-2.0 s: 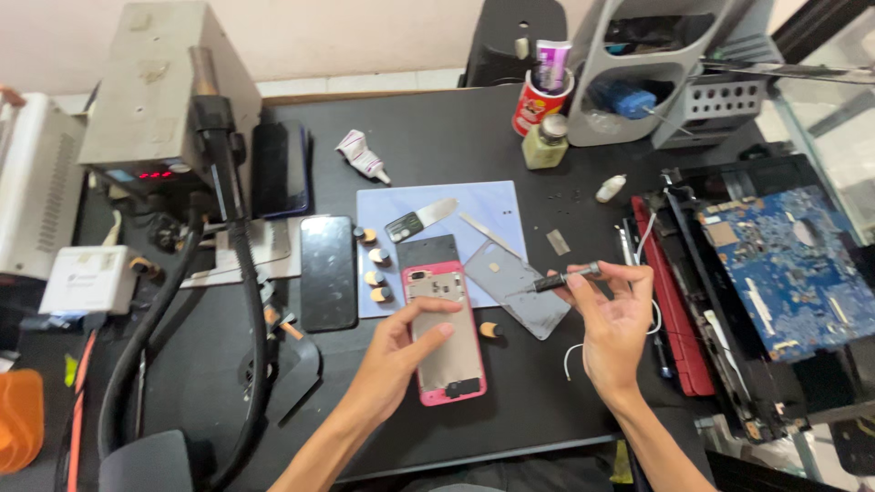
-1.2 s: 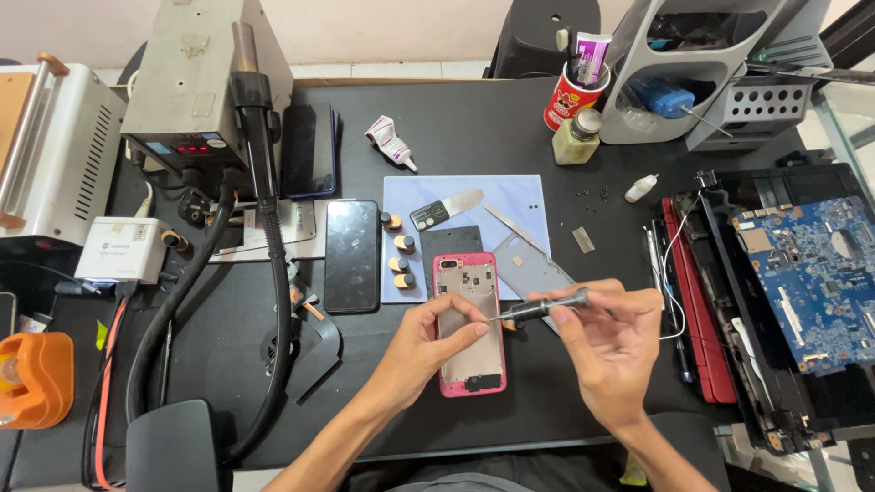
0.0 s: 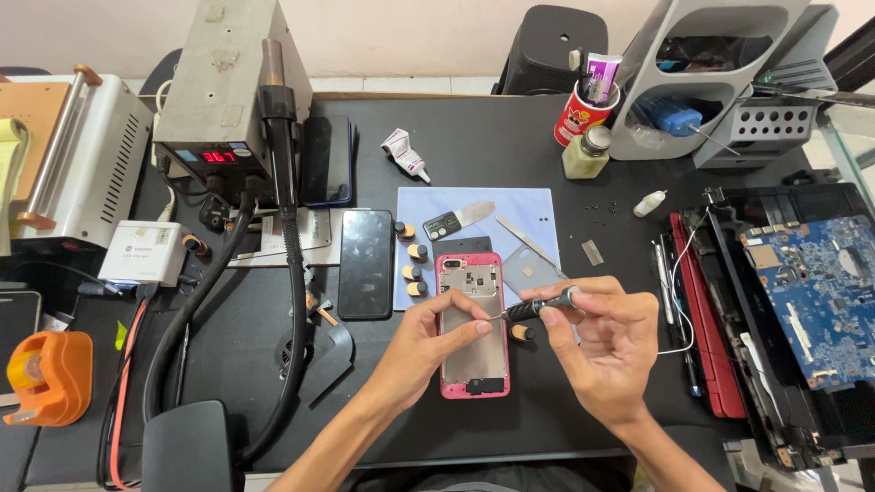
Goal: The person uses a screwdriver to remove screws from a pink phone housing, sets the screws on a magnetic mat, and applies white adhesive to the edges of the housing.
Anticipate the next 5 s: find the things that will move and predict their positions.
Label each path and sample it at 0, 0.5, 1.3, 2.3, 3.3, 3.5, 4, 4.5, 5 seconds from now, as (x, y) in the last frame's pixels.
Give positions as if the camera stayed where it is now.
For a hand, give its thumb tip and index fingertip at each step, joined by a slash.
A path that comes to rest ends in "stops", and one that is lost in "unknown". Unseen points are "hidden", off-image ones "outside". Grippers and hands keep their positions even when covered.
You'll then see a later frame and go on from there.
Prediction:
pink phone housing: (473, 325) (473, 325) (438, 297) (443, 304) (448, 310) (459, 316) (473, 334) (480, 338) (481, 340)
black and silver precision screwdriver: (535, 307) (532, 303) (495, 335) (482, 338) (576, 290) (593, 284) (586, 288) (564, 318) (559, 328)
left hand: (484, 328)/(482, 325) (486, 327)/(483, 323) (441, 294)/(425, 236) (445, 305)/(433, 249) (449, 310)/(452, 270) (461, 311)/(467, 281) (486, 328)/(492, 311) (499, 340)/(504, 336) (501, 348)/(496, 345)
right hand: (547, 319)/(586, 298) (547, 312)/(580, 293) (513, 343)/(529, 324) (486, 353)/(496, 338) (592, 296)/(614, 286) (607, 285)/(627, 275) (604, 292)/(634, 280) (587, 326)/(624, 313) (580, 335)/(613, 321)

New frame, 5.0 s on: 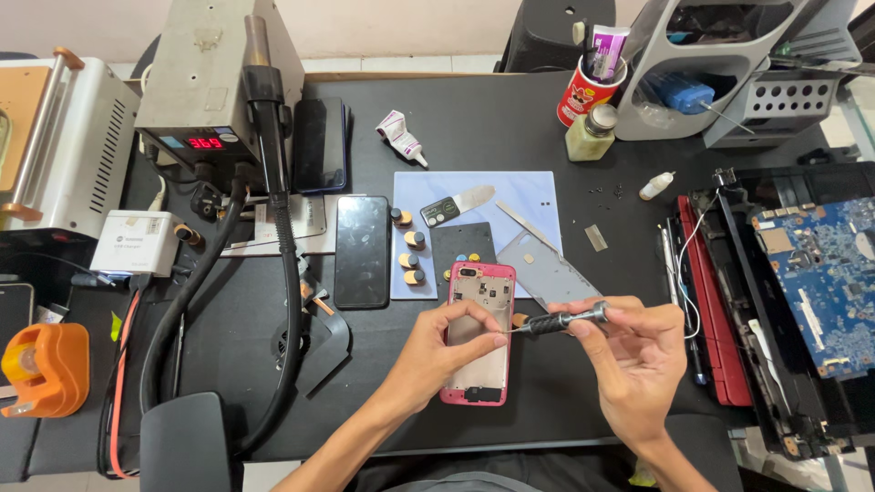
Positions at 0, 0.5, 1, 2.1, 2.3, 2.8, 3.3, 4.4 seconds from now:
pink phone housing: (479, 333) (479, 335) (479, 336) (486, 344) (486, 348) stops
black and silver precision screwdriver: (559, 321) (556, 324) (554, 326) (552, 337) (558, 321) (531, 279) (516, 285) (517, 288)
left hand: (499, 342)/(494, 339) (500, 346)/(494, 343) (502, 349)/(495, 346) (510, 361)/(498, 356) stops
right hand: (581, 328)/(615, 314) (577, 334)/(612, 317) (573, 337)/(605, 321) (564, 350)/(603, 331) (569, 336)/(616, 319) (543, 288)/(568, 272) (514, 294)/(544, 273) (515, 293)/(540, 276)

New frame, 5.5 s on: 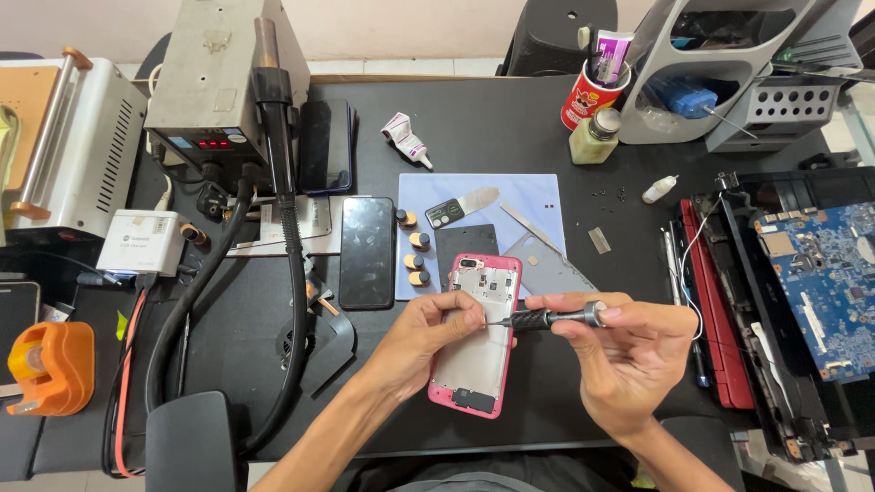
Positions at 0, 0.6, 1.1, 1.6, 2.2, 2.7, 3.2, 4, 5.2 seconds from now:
pink phone housing: (476, 335) (477, 334) (476, 329) (478, 331) (478, 318) (498, 348) (501, 354) (497, 349) (495, 350)
black and silver precision screwdriver: (547, 318) (547, 324) (539, 322) (552, 311) (546, 300) (522, 304) (508, 297) (522, 301) (606, 256)
left hand: (476, 312)/(486, 323) (478, 309)/(483, 323) (473, 301)/(486, 312) (486, 310)/(490, 321) (462, 290)/(444, 233) (500, 341)/(486, 275) (503, 350)/(493, 285) (499, 350)/(491, 282) (495, 343)/(508, 306)
right hand: (567, 325)/(619, 308) (567, 327)/(625, 318) (552, 334)/(611, 333) (571, 316)/(629, 306) (562, 310)/(614, 295) (534, 319)/(562, 306) (509, 319)/(531, 305) (501, 309)/(530, 292) (622, 260)/(646, 253)

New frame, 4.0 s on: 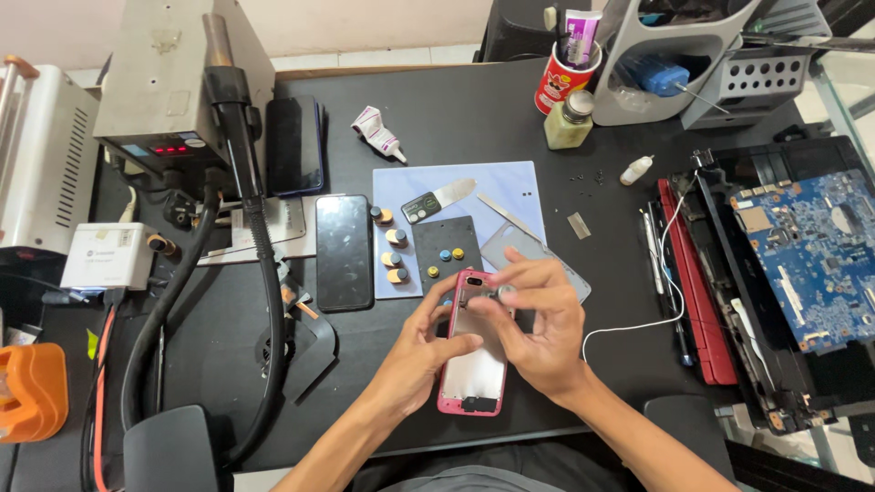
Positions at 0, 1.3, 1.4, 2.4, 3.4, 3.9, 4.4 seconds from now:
pink phone housing: (477, 343) (475, 344) (471, 342) (466, 327) (442, 306) stops
black and silver precision screwdriver: (496, 294) (582, 242) (591, 250) (548, 310) (469, 363) (447, 360) (446, 350)
left hand: (479, 344)/(468, 276) (475, 337)/(486, 298) (477, 334)/(490, 317) (480, 335)/(484, 330) (447, 294)/(453, 298) stops
right hand: (477, 304)/(504, 285) (598, 245)/(621, 236) (602, 254)/(630, 243) (576, 317)/(613, 297) (487, 377)/(492, 359) (447, 373)/(459, 354) (447, 366)/(452, 351)

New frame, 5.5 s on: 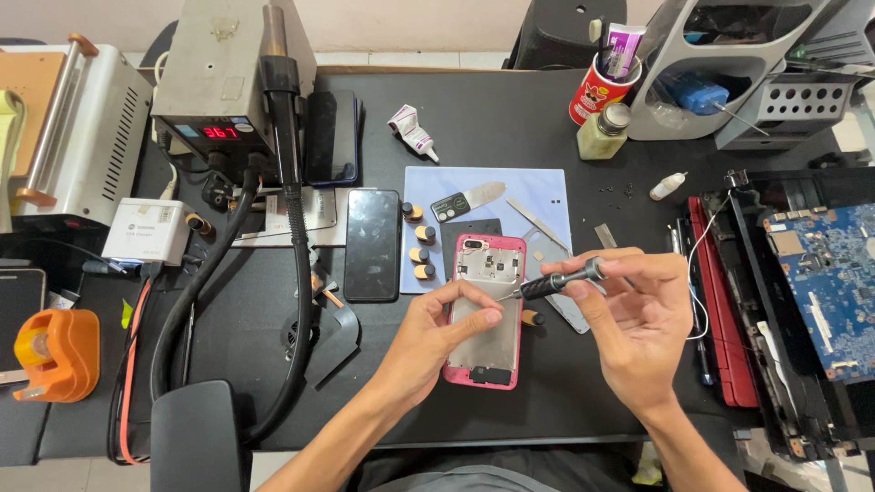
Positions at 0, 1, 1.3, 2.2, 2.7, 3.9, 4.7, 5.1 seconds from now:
pink phone housing: (485, 312) (485, 312) (476, 298) (462, 295) (462, 297) (495, 324) stops
black and silver precision screwdriver: (551, 283) (549, 291) (518, 341) (492, 331) (496, 335) (622, 272) (588, 320) (581, 329)
left hand: (493, 317)/(493, 316) (485, 298)/(499, 302) (472, 309)/(465, 237) (456, 305)/(442, 236) (459, 309)/(445, 244) (494, 331)/(506, 335) (518, 351)/(519, 339) (517, 353)/(516, 348)
right hand: (573, 291)/(608, 268) (568, 301)/(616, 285) (538, 352)/(558, 333) (487, 340)/(504, 321) (480, 340)/(508, 324) (640, 268)/(662, 260) (617, 321)/(655, 309) (610, 330)/(646, 319)

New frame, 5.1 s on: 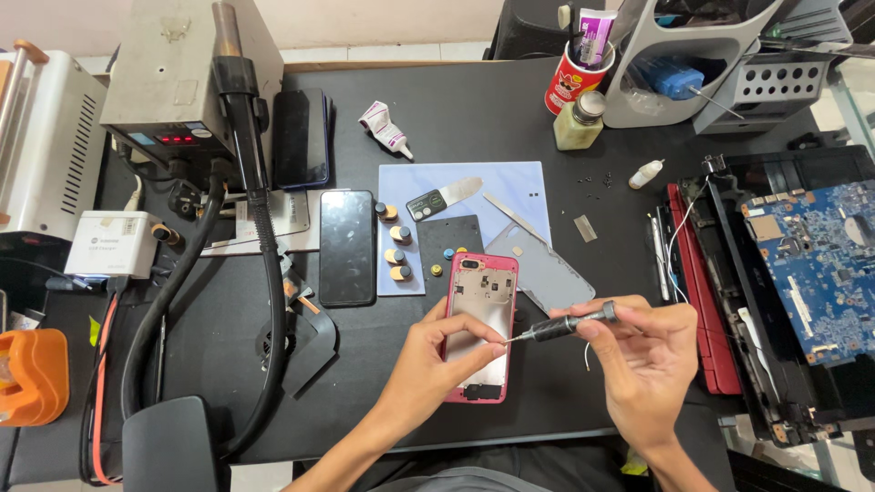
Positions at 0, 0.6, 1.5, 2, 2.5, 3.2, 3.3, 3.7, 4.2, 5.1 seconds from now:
pink phone housing: (480, 328) (484, 331) (491, 341) stops
black and silver precision screwdriver: (562, 325) (562, 338) (582, 318) (572, 319) (559, 315) (556, 317) (559, 322) (548, 321) (551, 319) (574, 323)
left hand: (498, 352)/(497, 347) (503, 359)/(499, 353) (509, 367)/(503, 361) (511, 369)/(504, 365) (508, 360)/(499, 359) (506, 360)/(498, 359) (505, 359)/(497, 358) (503, 359)/(496, 355) (502, 356)/(495, 353) (498, 370)/(494, 358)
right hand: (590, 326)/(626, 313) (585, 345)/(627, 328) (596, 328)/(641, 323) (572, 336)/(614, 329) (558, 338)/(590, 325) (560, 331)/(579, 321) (556, 332)/(586, 324) (552, 336)/(574, 326) (554, 333)/(574, 323) (558, 322)/(539, 312)

